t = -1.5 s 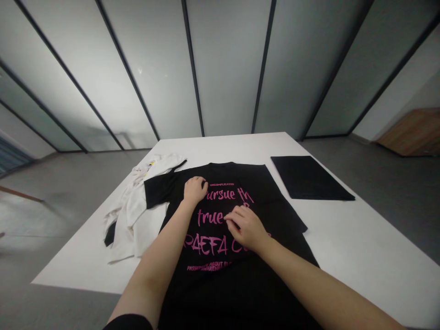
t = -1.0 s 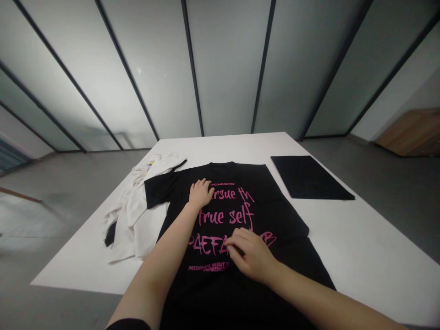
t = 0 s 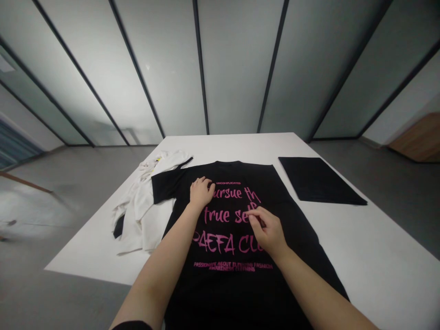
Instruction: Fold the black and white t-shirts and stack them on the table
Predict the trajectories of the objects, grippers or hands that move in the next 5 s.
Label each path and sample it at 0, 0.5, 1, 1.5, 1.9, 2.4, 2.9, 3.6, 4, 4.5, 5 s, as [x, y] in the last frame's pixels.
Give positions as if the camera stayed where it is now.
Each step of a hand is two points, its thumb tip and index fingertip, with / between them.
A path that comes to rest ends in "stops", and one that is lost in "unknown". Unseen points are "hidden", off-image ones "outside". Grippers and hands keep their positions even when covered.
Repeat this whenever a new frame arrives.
black t-shirt with pink lettering: [231, 232] [232, 231] [231, 230] [233, 230] [233, 230] [233, 229] [235, 231] [235, 240] [242, 258] [243, 255] [232, 226]
left hand: [211, 183]/[209, 181] [161, 182]/[156, 186] [188, 167]/[190, 166] [196, 181]/[191, 177] [206, 174]/[200, 169] [199, 170]/[196, 165] [215, 187]/[215, 187] [190, 200]/[187, 194] [186, 220]/[185, 212] [193, 186]/[189, 189] [193, 161]/[188, 156]
right hand: [251, 214]/[245, 217] [235, 210]/[233, 208] [243, 196]/[242, 191] [251, 190]/[256, 183] [252, 176]/[255, 171] [262, 171]/[262, 167] [264, 185]/[264, 182] [285, 202]/[281, 197] [298, 220]/[295, 211] [282, 186]/[290, 189] [262, 161]/[268, 153]

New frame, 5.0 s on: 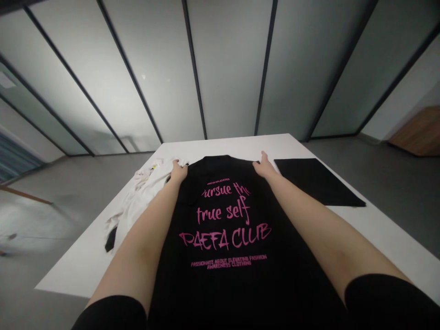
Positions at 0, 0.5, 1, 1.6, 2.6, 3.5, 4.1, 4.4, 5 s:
black t-shirt with pink lettering: [225, 231] [227, 228] [226, 228] [226, 228] [226, 227] [225, 215] stops
left hand: [186, 167]/[181, 162] [191, 180]/[189, 176] [197, 183]/[192, 178] [201, 184]/[196, 179] [178, 183]/[177, 182] [190, 172]/[191, 171] [199, 182]/[196, 176] [199, 183]/[195, 177] [201, 181]/[203, 180]
right hand: [254, 163]/[260, 155] [252, 179]/[252, 174] [252, 180]/[255, 173] [265, 181]/[271, 180] [266, 177]/[269, 179] [264, 169]/[268, 167] [271, 192]/[275, 183] [285, 203]/[286, 198] [285, 203]/[287, 205]

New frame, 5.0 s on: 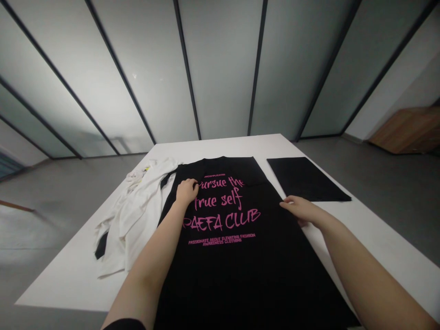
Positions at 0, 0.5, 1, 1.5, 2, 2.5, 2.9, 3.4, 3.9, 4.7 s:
black t-shirt with pink lettering: [222, 220] [221, 221] [216, 223] [208, 225] stops
left hand: [196, 184]/[197, 184] [259, 181]/[257, 180] [253, 182]/[254, 179] [227, 180]/[226, 174] [221, 179]/[219, 170] [220, 176]/[220, 173] [226, 169]/[225, 165] [224, 172]/[222, 166] [237, 183]/[234, 176] [242, 188]/[234, 178]
right hand: [279, 204]/[280, 207] [268, 204]/[264, 196] [252, 221]/[243, 202] [255, 261]/[231, 229] [259, 282]/[230, 255] [242, 278]/[224, 281] [238, 285]/[232, 285] [251, 219]/[248, 212] [241, 253]/[233, 242] [261, 300]/[253, 281]

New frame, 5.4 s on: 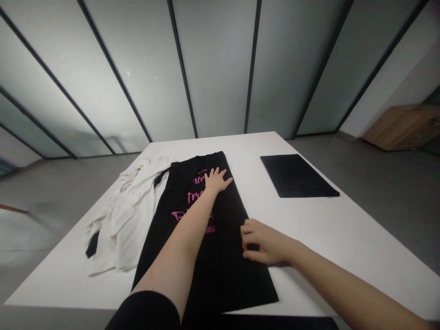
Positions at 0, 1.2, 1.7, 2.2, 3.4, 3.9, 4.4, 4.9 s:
right hand: [243, 256]/[247, 255] [238, 271]/[220, 243] [232, 240]/[225, 245] [227, 272]/[211, 239] [250, 197]/[250, 206] [252, 198]/[251, 205] [250, 199]/[248, 205] [256, 193]/[254, 199]

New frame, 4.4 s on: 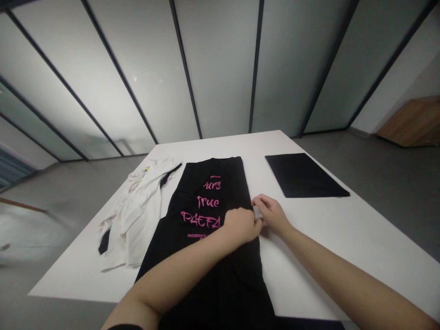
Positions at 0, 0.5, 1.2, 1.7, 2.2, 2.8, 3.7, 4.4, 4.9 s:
black t-shirt with pink lettering: [208, 223] [208, 222] [211, 231] [210, 232] [209, 231] [215, 229] [222, 199] stops
left hand: [261, 218]/[249, 220] [251, 212]/[249, 214] [260, 247]/[256, 247] [268, 246]/[257, 248] [203, 192]/[200, 190] [198, 180]/[197, 184] [209, 181]/[206, 175] [201, 206]/[196, 194] [182, 204]/[177, 196]
right hand: [254, 199]/[252, 205] [260, 193]/[258, 200] [237, 195]/[243, 182] [246, 177]/[251, 170] unknown

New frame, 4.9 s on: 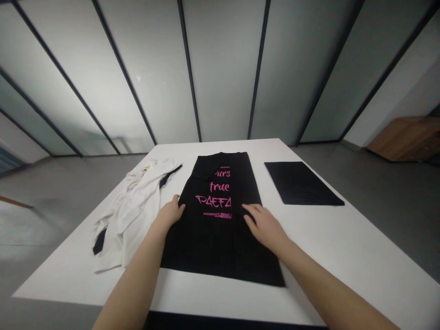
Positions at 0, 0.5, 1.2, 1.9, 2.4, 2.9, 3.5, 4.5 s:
black t-shirt with pink lettering: [221, 203] [220, 204] [233, 210] [237, 210] [232, 210] [228, 209] [233, 212] [234, 212]
left hand: [183, 205]/[178, 197] [179, 206]/[182, 192] [193, 200]/[193, 201] [194, 184]/[192, 186] [183, 187]/[181, 184] [184, 180]/[185, 180] [213, 187]/[213, 179] [223, 193]/[217, 181]
right hand: [245, 219]/[239, 210] [256, 214]/[250, 204] [253, 214]/[247, 205] [205, 281]/[190, 276] [205, 294]/[201, 291] [211, 298]/[216, 286] [264, 252]/[253, 247] [253, 235]/[251, 231]

